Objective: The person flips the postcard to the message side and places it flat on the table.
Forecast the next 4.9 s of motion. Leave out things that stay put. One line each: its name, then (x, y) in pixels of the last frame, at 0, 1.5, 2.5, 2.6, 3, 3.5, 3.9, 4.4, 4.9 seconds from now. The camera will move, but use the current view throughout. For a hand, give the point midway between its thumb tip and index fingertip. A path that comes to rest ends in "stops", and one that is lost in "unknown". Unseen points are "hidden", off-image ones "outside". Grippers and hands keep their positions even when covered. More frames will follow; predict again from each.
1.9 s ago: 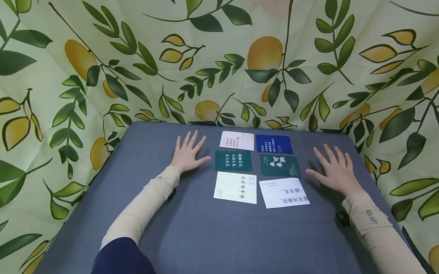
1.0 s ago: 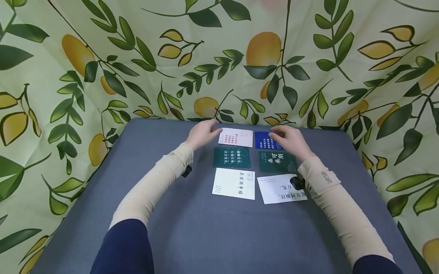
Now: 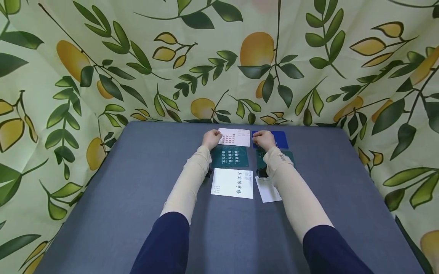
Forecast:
pale pink postcard with red text: (234, 137) (236, 131) (236, 125) (237, 126) (234, 125) (232, 125) (230, 130) (230, 134) (230, 137)
left hand: (223, 133) (221, 127) (219, 122) (220, 122) (220, 124) (217, 129) (216, 134) (216, 138) (217, 141)
right hand: (256, 137) (256, 132) (257, 126) (258, 126) (257, 126) (253, 129) (250, 135) (249, 137) (248, 140)

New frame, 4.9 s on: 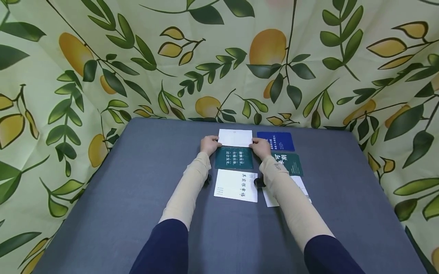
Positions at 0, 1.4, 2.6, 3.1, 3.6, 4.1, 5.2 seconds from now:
left hand: (222, 141) (241, 131) unknown
right hand: (254, 141) (276, 130) (299, 138) (303, 137) (304, 134) (301, 132) (301, 139)

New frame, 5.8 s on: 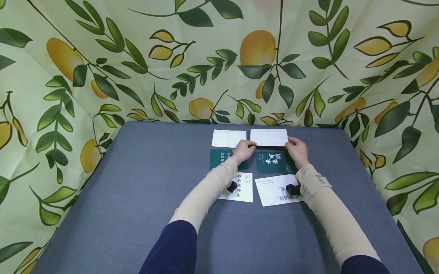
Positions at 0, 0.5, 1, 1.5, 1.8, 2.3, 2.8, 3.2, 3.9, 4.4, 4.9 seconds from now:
left hand: (258, 145) (262, 152) (262, 152) (263, 152) (263, 147) (249, 137) (224, 133) (214, 140) (208, 146) (206, 147) (214, 155)
right hand: (292, 140) (292, 144) (290, 147) (288, 148) (289, 145) (281, 137) (261, 139) (254, 143) (252, 149) (255, 151) (254, 157)

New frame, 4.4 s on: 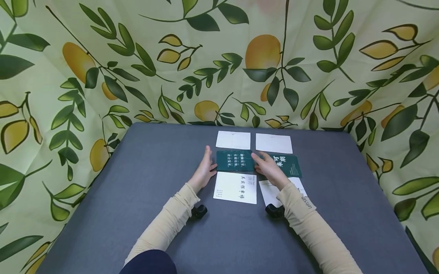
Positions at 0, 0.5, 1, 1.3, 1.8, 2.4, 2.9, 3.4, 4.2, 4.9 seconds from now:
left hand: (211, 148) (218, 157) (218, 159) (218, 157) (217, 152) (218, 151) (221, 156) stops
right hand: (259, 153) (258, 159) (257, 160) (258, 158) (259, 156) (261, 152) (259, 154) (253, 160) stops

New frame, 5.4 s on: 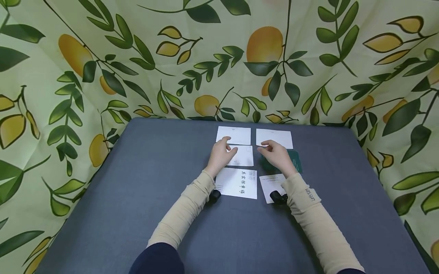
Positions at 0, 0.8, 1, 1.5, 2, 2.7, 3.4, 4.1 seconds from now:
left hand: (236, 143) (268, 156) (269, 158) (268, 158) (264, 155) (263, 153) (262, 151) (261, 149)
right hand: (263, 146) (302, 152) (303, 156) (304, 158) (304, 159) (305, 157) (308, 154) (308, 154)

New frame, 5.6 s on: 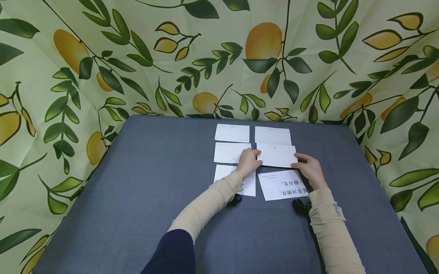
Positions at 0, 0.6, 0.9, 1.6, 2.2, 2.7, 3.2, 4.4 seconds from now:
white postcard with black calligraphy: (235, 180) (235, 180) (235, 180) (235, 180) (235, 180) (235, 180) (235, 181) (235, 169)
left hand: (263, 158) (264, 159) (264, 160) (266, 161) (255, 154) (238, 166) (226, 171) (215, 165)
right hand: (299, 160) (299, 161) (299, 160) (300, 159) (286, 155) (262, 171) (257, 178) (259, 168)

